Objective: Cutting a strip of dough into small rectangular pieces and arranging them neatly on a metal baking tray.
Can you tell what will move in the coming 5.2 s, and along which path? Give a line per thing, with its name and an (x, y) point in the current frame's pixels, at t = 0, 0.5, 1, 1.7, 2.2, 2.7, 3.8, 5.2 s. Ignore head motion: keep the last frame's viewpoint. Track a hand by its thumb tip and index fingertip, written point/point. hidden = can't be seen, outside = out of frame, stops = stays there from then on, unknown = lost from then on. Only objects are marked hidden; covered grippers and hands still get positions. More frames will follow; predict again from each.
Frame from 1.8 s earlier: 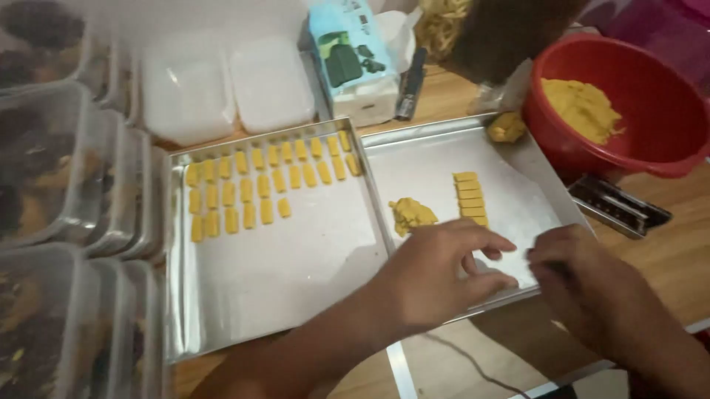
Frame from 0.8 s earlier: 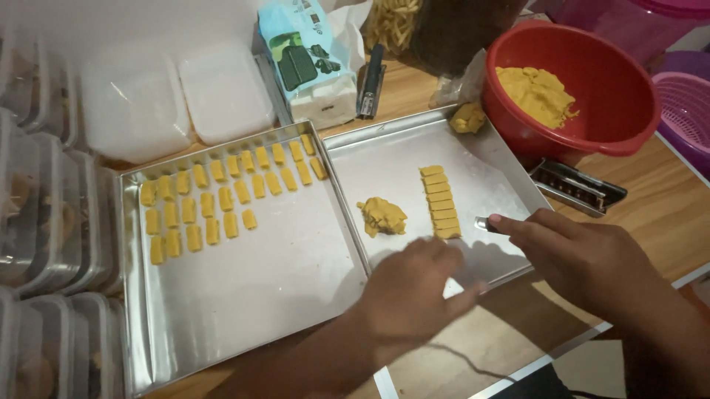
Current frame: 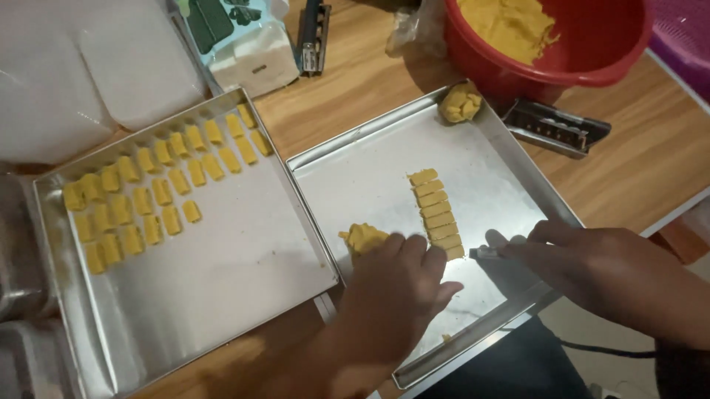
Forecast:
metal spoon: (527, 255) (535, 259) (537, 259) (531, 249) (530, 249) (509, 252) (529, 233) (536, 218)
small rectangular dough piece: (453, 254) (453, 254) (453, 254) (453, 254) (453, 254) (442, 257) (340, 190) (212, 202)
left hand: (457, 289)/(429, 271) (454, 284)/(427, 258) (454, 282)/(422, 266) (453, 281)/(419, 271) (452, 282)/(419, 269) (447, 284)/(421, 252) (340, 199)/(349, 186) (178, 190)/(201, 185)
right hand: (543, 278)/(502, 248) (542, 291)/(491, 249) (527, 294)/(488, 248) (526, 272)/(484, 240) (525, 270)/(476, 248) (488, 274)/(467, 252) (522, 249)/(516, 240) (531, 223)/(526, 213)

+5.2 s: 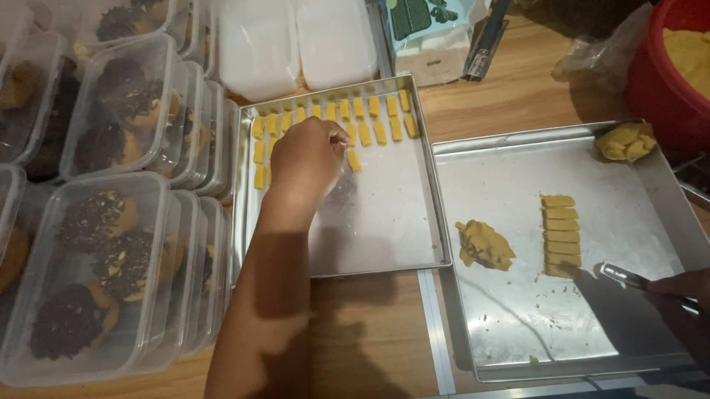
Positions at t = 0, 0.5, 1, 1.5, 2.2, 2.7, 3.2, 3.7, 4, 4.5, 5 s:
metal spoon: (666, 292) (664, 307) (667, 303) (664, 309) (666, 323) outside (661, 303) (666, 317) (661, 312) stops
left hand: (333, 143)/(348, 146) (398, 153)/(401, 150) (548, 367)/(566, 295) (535, 341)/(495, 319) (485, 229)/(507, 224) (522, 275)/(484, 243) (556, 327)/(558, 270) (544, 320)/(524, 299) (544, 319)/(524, 298) (544, 323)/(524, 294) (540, 318)/(524, 292)
right hand: (657, 294)/(653, 282) (645, 319)/(628, 285) (665, 323)/(645, 286) (653, 323)/(642, 296) (652, 336)/(632, 298) (691, 303)/(680, 278) (662, 327)/(630, 290) (650, 332)/(606, 292) (650, 330)/(599, 288) (617, 325)/(591, 290) (611, 325)/(567, 279)

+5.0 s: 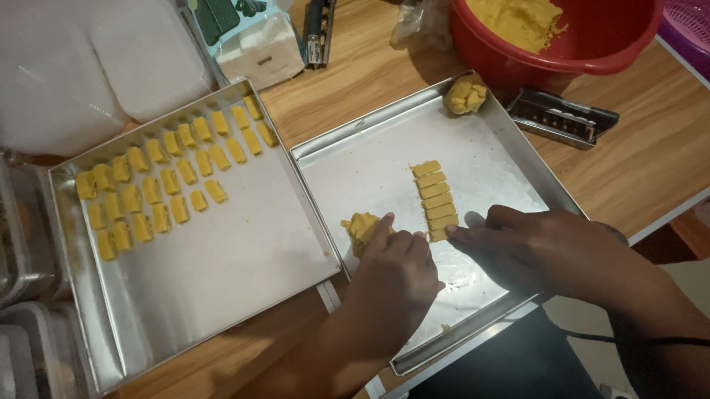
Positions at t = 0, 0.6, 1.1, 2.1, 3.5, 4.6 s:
metal spoon: (527, 235) (528, 240) (532, 243) (516, 235) (503, 239) (510, 233)
small rectangular dough piece: (442, 234) (442, 236) (447, 238) (438, 232) (429, 241) (240, 184)
left hand: (443, 282)/(422, 262) (435, 269)/(418, 269) (407, 242)/(418, 256) (427, 268)/(419, 247) (441, 246)/(439, 236) (208, 184)/(244, 159)
right hand: (499, 264)/(454, 236) (531, 274)/(452, 237) (511, 280)/(465, 228) (487, 268)/(436, 236) (495, 261)/(463, 215) (503, 240)/(473, 215)

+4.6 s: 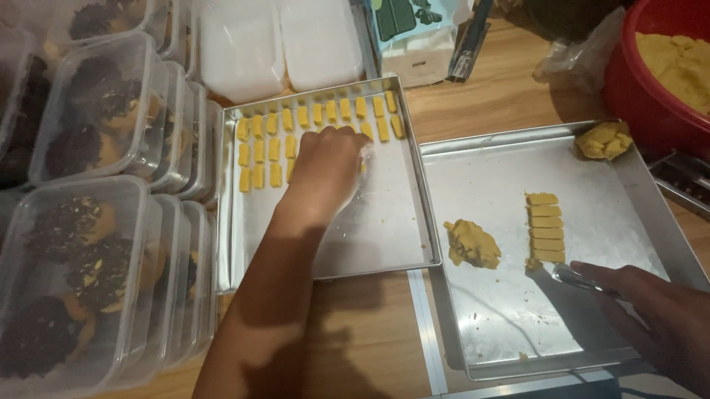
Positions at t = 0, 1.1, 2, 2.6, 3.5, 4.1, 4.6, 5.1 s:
metal spoon: (616, 295) (596, 279) (594, 273) (584, 267) (547, 267) (667, 284) (679, 295) (647, 274)
left hand: (335, 159)/(369, 146) (448, 220)/(431, 199) (441, 223)/(430, 196) (436, 239)/(424, 214) (438, 232)/(428, 207) (534, 299)/(523, 266) (533, 347)/(527, 279) (528, 356)/(521, 292)
right hand: (605, 299)/(575, 264) (565, 298)/(516, 264) (567, 283)/(511, 257) (546, 278)/(535, 269) (513, 280)/(488, 266) (635, 285)/(634, 263) (636, 313)/(601, 264) (619, 290)/(597, 262)

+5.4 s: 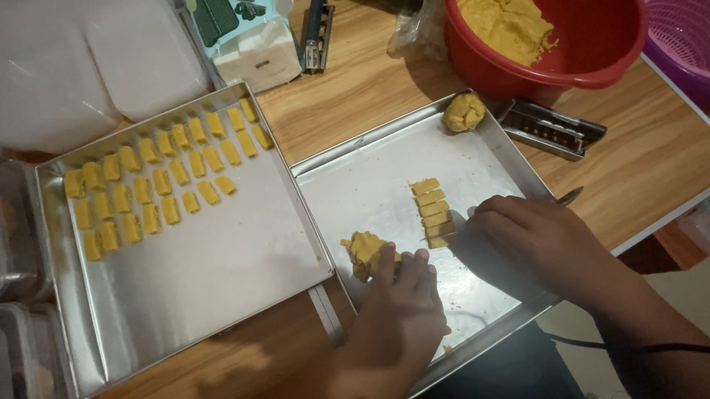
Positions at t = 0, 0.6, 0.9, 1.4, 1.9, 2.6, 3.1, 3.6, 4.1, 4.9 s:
metal spoon: (505, 217) (504, 218) (504, 217) (506, 222) (511, 222) (527, 223) (521, 230) (493, 253) (481, 245) (489, 240)
left hand: (447, 327)/(427, 264) (447, 323)/(427, 269) (445, 321)/(425, 272) (444, 315)/(427, 276) (448, 316)/(430, 267) (446, 324)/(426, 270) (416, 289)/(420, 305) (428, 277)/(413, 275) (424, 278)/(403, 267) (425, 277)/(404, 274)
right hand: (483, 240)/(475, 225) (479, 237)/(470, 228) (474, 241)/(466, 228) (472, 247)/(472, 235) (495, 241)/(483, 233) (503, 238)/(490, 231) (512, 236)/(499, 226) (472, 262)/(448, 255) (451, 258)/(454, 244) (466, 258)/(454, 245)

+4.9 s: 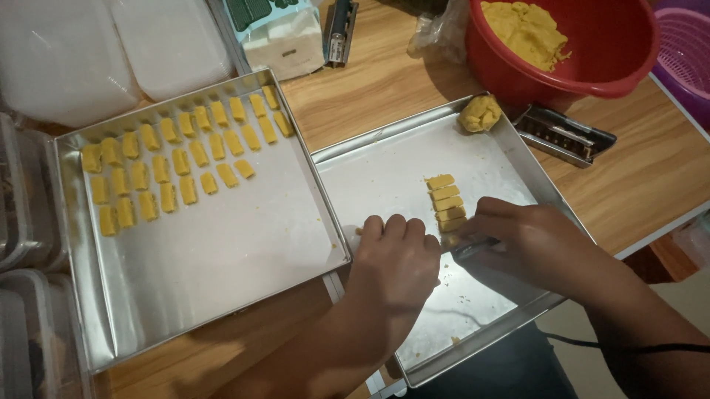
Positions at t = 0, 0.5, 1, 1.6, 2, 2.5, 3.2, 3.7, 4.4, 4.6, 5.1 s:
metal spoon: (499, 237) hidden hidden hidden hidden hidden hidden hidden (562, 216) (566, 227) (551, 240)
small rectangular dough piece: (451, 239) (490, 208) (461, 206) (262, 155) (264, 164) stops
left hand: (434, 271)/(415, 265) (476, 244)/(480, 207) (461, 213)/(463, 203) (255, 156)/(261, 154) (253, 159)/(261, 156) (233, 149)/(234, 141) (275, 177)/(258, 152) (275, 180)/(266, 159) (459, 280)/(429, 247) (454, 282)/(427, 248) (453, 289)/(429, 248)
right hand: (475, 254)/(464, 240) (497, 218)/(494, 203) (505, 230)/(516, 201) (559, 181)/(571, 208) (548, 196)/(541, 209) (443, 257)/(471, 222) (451, 251)/(478, 227) (558, 210)/(561, 210) (525, 224)/(515, 217) (520, 231)/(500, 216) (504, 249)/(482, 234)

